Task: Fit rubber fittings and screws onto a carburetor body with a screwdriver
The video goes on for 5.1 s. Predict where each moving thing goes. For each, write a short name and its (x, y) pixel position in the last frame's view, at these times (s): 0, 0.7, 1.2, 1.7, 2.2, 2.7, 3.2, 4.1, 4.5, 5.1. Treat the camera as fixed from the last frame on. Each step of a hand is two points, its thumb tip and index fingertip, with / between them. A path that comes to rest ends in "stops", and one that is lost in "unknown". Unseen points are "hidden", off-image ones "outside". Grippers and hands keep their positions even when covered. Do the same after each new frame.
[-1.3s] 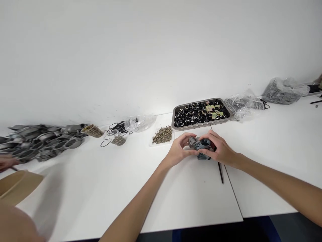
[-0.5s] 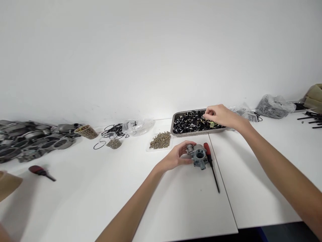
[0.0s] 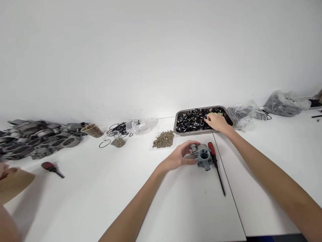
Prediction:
black lever fitting with brass shaft: hidden hidden hidden hidden hidden hidden (211, 124) (210, 108) (197, 114) (180, 137)
left hand: (198, 163)/(200, 145) (198, 163)/(201, 145) (198, 163)/(201, 145) (198, 163)/(201, 145) (198, 163)/(200, 145) (198, 163)/(201, 145) (198, 162)/(201, 145) (189, 149)/(190, 138) (186, 140)/(181, 130) (182, 137)/(177, 135)
right hand: (206, 119)/(208, 123) (210, 113)/(215, 116) (207, 117)/(209, 120) (217, 118)/(215, 119) (212, 118)/(210, 118) (211, 126)/(213, 125) (211, 130)/(210, 126) (211, 111)/(207, 104) (195, 121)/(192, 113) (187, 154)/(181, 136)

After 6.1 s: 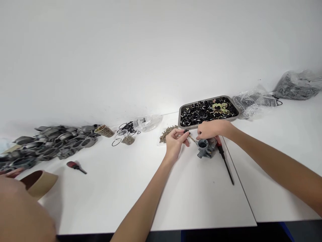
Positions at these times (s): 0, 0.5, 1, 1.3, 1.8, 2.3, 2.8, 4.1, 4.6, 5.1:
black lever fitting with brass shaft: (189, 135) (189, 136) (192, 140) (196, 141) (195, 146) (195, 147) (194, 148) (198, 148) stops
small brass valve plate: hidden hidden hidden hidden hidden hidden hidden hidden (223, 105) (196, 130)
left hand: (191, 132)/(185, 134) (189, 131)/(182, 137) (170, 133)/(164, 134) (193, 141)/(192, 141) (196, 148)/(193, 146) (194, 150)/(191, 147) (194, 149)/(190, 146) (195, 150)/(194, 150) (194, 145)/(191, 146) (200, 134)/(198, 128)

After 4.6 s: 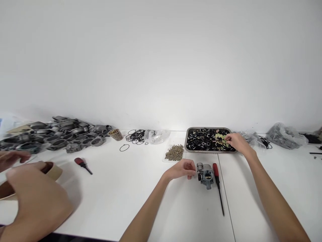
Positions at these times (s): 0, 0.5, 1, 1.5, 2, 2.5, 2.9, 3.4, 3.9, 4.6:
small brass valve plate: (224, 138) (204, 162) (202, 171) (189, 154) (188, 153) (199, 162) (209, 173) stops
left hand: (198, 172)/(194, 171) (206, 166)/(204, 159) (205, 171)/(199, 170) (190, 151)/(188, 148) (189, 153)/(187, 153) (199, 163)/(196, 164) (208, 169)/(206, 173) (207, 172)/(206, 173) (206, 172)/(206, 169) (199, 163)/(191, 165)
right hand: (227, 141)/(224, 141) (205, 163)/(204, 162) (212, 177)/(210, 167) (203, 183)/(202, 163) (204, 180)/(203, 163) (204, 181)/(203, 163) (204, 181)/(205, 168) (204, 180)/(207, 172) (204, 181)/(206, 171) (213, 172)/(222, 177)

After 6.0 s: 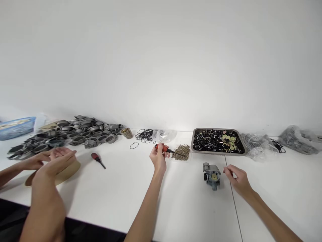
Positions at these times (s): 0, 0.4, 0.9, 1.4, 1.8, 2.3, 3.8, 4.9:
red-handled screwdriver: (170, 151) (170, 153) (170, 153) (171, 153) (178, 153) (195, 159) (207, 157) (214, 150)
small brass screw: hidden hidden hidden (187, 159) (199, 160) (220, 171) (223, 172) (221, 169)
left hand: (162, 141)/(163, 145) (161, 142)/(163, 147) (163, 142)/(164, 147) (162, 143)/(163, 147) (166, 143)/(170, 147) (181, 147)/(186, 152) (200, 148)/(198, 150) (216, 149)/(214, 147)
right hand: (225, 168)/(225, 176) (223, 171)/(224, 179) (223, 172)/(224, 180) (223, 172)/(227, 181) (223, 169)/(222, 172) (215, 173)/(214, 170) (220, 171)/(218, 174) (220, 172)/(220, 174)

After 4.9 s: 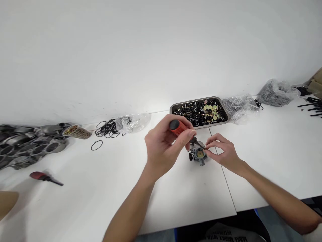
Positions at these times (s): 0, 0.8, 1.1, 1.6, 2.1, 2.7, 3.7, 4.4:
red-handled screwdriver: (189, 136) (189, 136) (191, 136) (187, 136) (191, 137) (190, 136) (200, 138) (201, 145)
left hand: (194, 129)/(190, 128) (194, 129)/(191, 128) (195, 130)/(195, 127) (187, 125)/(187, 125) (197, 132)/(198, 128) (194, 125)/(196, 124) (208, 130)/(209, 122) (204, 139)/(204, 108)
right hand: (206, 148)/(205, 151) (205, 150)/(204, 152) (206, 148)/(205, 150) (206, 149)/(205, 151) (203, 152)/(204, 154) (208, 146)/(203, 146) (208, 144)/(204, 146) (216, 128)/(205, 131)

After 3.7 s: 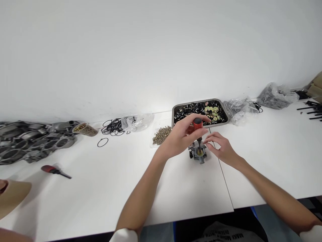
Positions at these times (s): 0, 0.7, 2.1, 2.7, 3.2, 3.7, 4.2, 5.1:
left hand: (207, 128)/(208, 121) (203, 136)/(203, 108) (210, 139)/(206, 108) (209, 141)/(206, 114) (209, 142)/(207, 112) (205, 139)/(208, 111) (204, 134)/(208, 109) (210, 135)/(204, 110)
right hand: (207, 143)/(203, 144) (213, 125)/(203, 127) (190, 132)/(199, 130) (190, 131)/(204, 130) (195, 132)/(202, 132) (200, 132)/(200, 133) (203, 127)/(194, 132) (189, 127)/(201, 124)

